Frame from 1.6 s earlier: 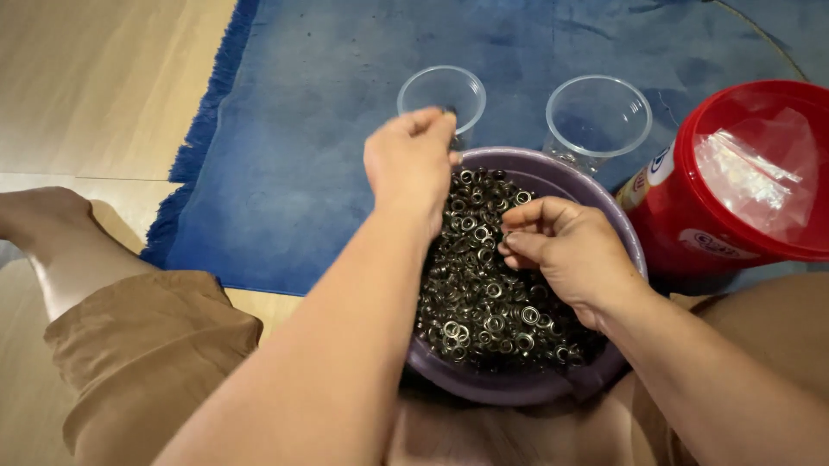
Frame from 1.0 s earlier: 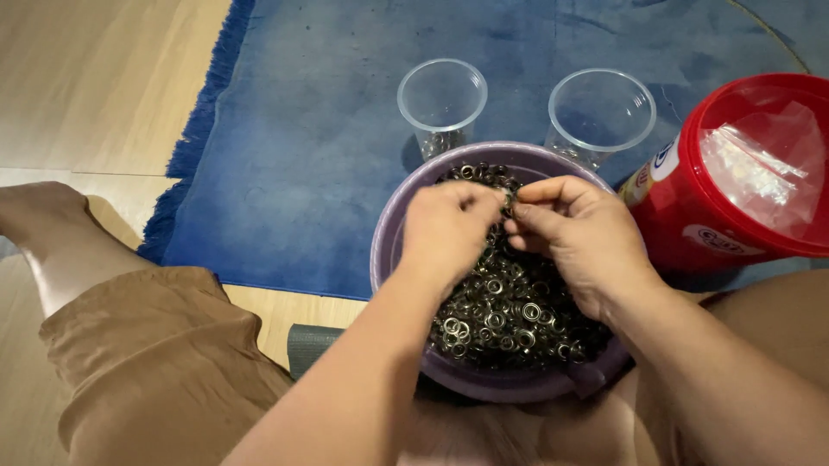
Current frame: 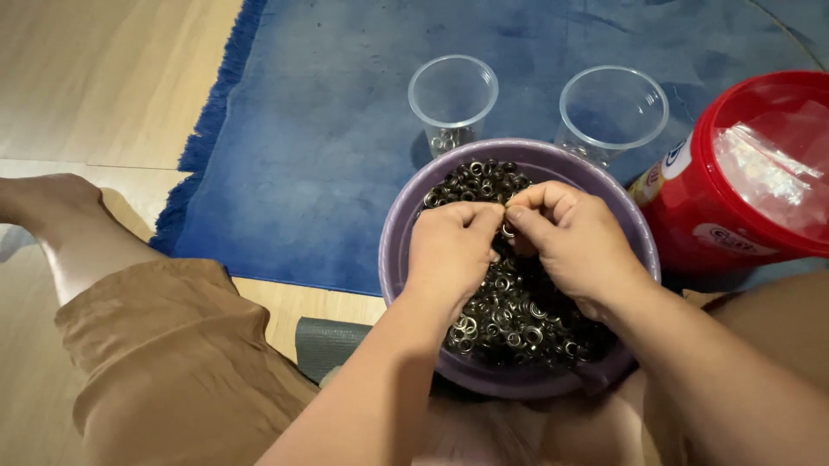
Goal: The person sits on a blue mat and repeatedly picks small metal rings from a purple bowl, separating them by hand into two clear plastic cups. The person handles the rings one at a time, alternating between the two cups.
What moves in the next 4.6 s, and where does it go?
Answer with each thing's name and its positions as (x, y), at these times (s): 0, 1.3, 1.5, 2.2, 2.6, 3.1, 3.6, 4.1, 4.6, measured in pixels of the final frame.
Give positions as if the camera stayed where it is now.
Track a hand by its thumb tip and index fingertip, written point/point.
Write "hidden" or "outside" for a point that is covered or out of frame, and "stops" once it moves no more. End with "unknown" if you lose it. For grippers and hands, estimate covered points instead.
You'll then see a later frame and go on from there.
small metal ring: hidden hidden hidden (502, 226) (495, 233) (492, 249) hidden hidden hidden
left hand: (497, 213)/(508, 211) (419, 103)/(429, 108) (471, 155)/(476, 156) (491, 230)/(494, 231) (490, 243)/(493, 233) (487, 254)/(486, 258) (558, 165)/(556, 157) (594, 99)/(599, 75) (553, 183)/(561, 185)
right hand: (514, 214)/(506, 212) (528, 253)/(501, 241) (514, 217)/(513, 201) (505, 223)/(508, 208) (501, 230)/(495, 228) (517, 214)/(521, 226) (528, 215)/(527, 219) (542, 236)/(552, 227) (567, 174)/(560, 182)

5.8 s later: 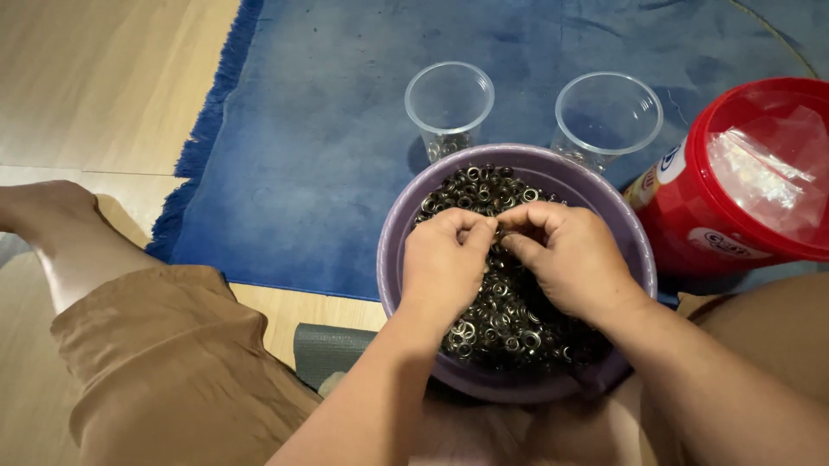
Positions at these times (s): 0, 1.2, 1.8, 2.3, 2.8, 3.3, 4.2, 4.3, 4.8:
left hand: (488, 222)/(492, 230) (473, 182)/(486, 180) (469, 162)/(477, 164) (452, 140)/(460, 143) (485, 237)/(491, 233) (485, 231)/(492, 225) (483, 265)/(481, 257) (485, 268)/(484, 261) (486, 266)/(480, 250)
right hand: (503, 238)/(491, 224) (515, 214)/(523, 207) (508, 228)/(506, 212) (490, 253)/(488, 244) (500, 237)/(497, 222) (511, 229)/(510, 221) (523, 246)/(520, 224) (507, 266)/(501, 250) (495, 246)/(486, 241)

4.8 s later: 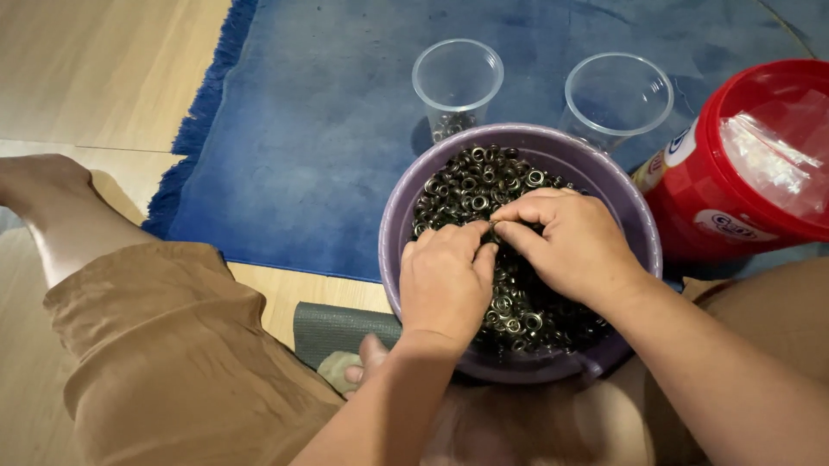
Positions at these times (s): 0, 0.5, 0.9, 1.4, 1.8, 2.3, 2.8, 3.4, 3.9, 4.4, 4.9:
small metal ring: (492, 225) (562, 150) hidden hidden hidden hidden hidden hidden hidden hidden hidden
small metal ring: hidden hidden hidden hidden (504, 214) (522, 193) (527, 179) (521, 189) (559, 141) (559, 142) (499, 197)
left hand: (489, 246)/(484, 230) (491, 248)/(491, 235) (488, 248)/(487, 240) (494, 253)/(491, 241) (474, 214)/(474, 197) (467, 84)/(473, 67) (524, 194)/(534, 173) (455, 62)/(456, 58) (484, 218)/(479, 239) (493, 243)/(487, 220) (501, 210)/(500, 204)
right hand: (500, 225)/(491, 220) (564, 157)/(562, 148) (584, 144)/(588, 122) (497, 235)/(489, 233) (511, 216)/(502, 208) (521, 185)/(522, 181) (526, 174)/(514, 173) (523, 186)/(526, 174) (564, 150)/(575, 135) (573, 147)/(563, 131) (509, 198)/(505, 188)

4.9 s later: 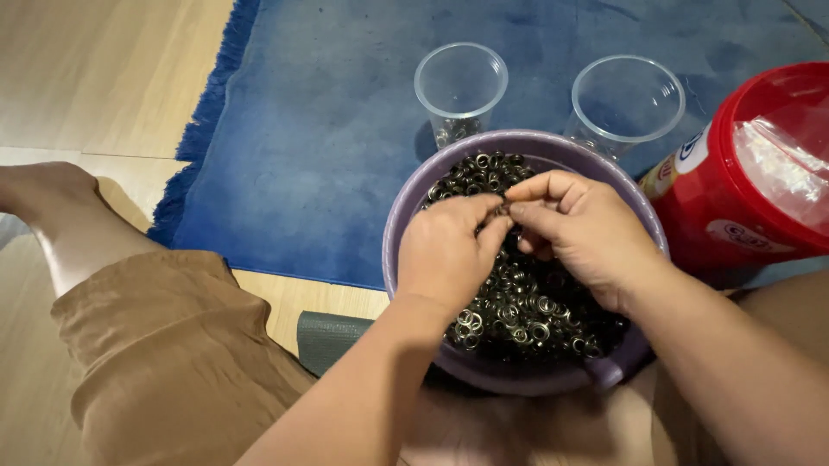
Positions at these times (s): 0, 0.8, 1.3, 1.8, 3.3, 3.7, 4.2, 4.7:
small cluster of metal rings: hidden hidden (522, 188) (521, 187) (575, 215) (555, 203) (548, 177) (547, 173)
small metal ring: hidden hidden hidden hidden hidden hidden (534, 196) (521, 163)
left hand: (504, 221)/(503, 214) (497, 184)/(499, 175) (520, 201)/(520, 193) (517, 197)/(516, 189) (568, 150)/(581, 164) (475, 123)/(504, 122) (535, 164)/(541, 167) (513, 167)/(517, 153)
right hand: (512, 209)/(509, 198) (516, 210)/(514, 200) (524, 186)/(518, 180) (527, 191)/(531, 176) (562, 172)/(553, 162) (552, 208)/(556, 172) (563, 180)/(538, 151) (553, 166)/(563, 149)

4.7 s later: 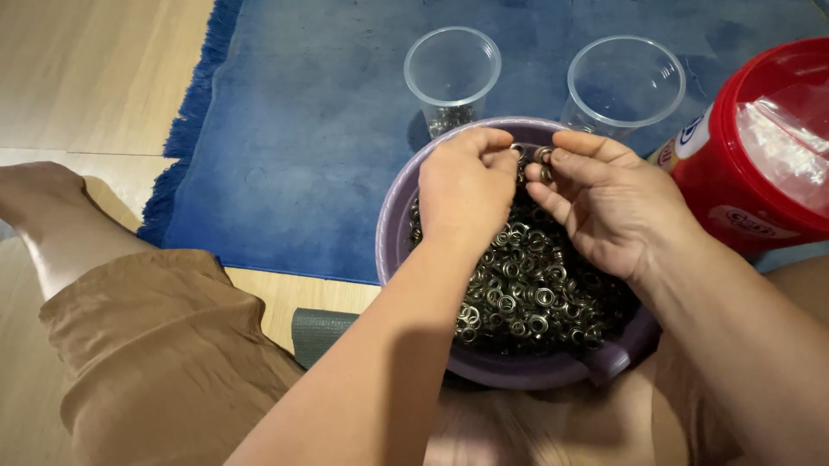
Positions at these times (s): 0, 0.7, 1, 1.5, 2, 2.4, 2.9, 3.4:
small cluster of metal rings: (544, 163) (550, 187) (534, 174) (533, 169) (464, 84) hidden hidden hidden
left hand: (508, 157)/(513, 142) (491, 127)/(500, 117) (458, 69)/(455, 55) (531, 178)/(534, 183) (459, 90)/(468, 86) (469, 177)/(474, 179) (490, 260)/(481, 246) (486, 267)/(485, 261)
right hand: (550, 156)/(560, 138) (548, 190)/(551, 161) (539, 162)/(549, 160) (537, 163)/(542, 165) (505, 216)/(503, 201) (492, 276)/(490, 265) (500, 245)/(492, 240) (508, 247)/(497, 246)

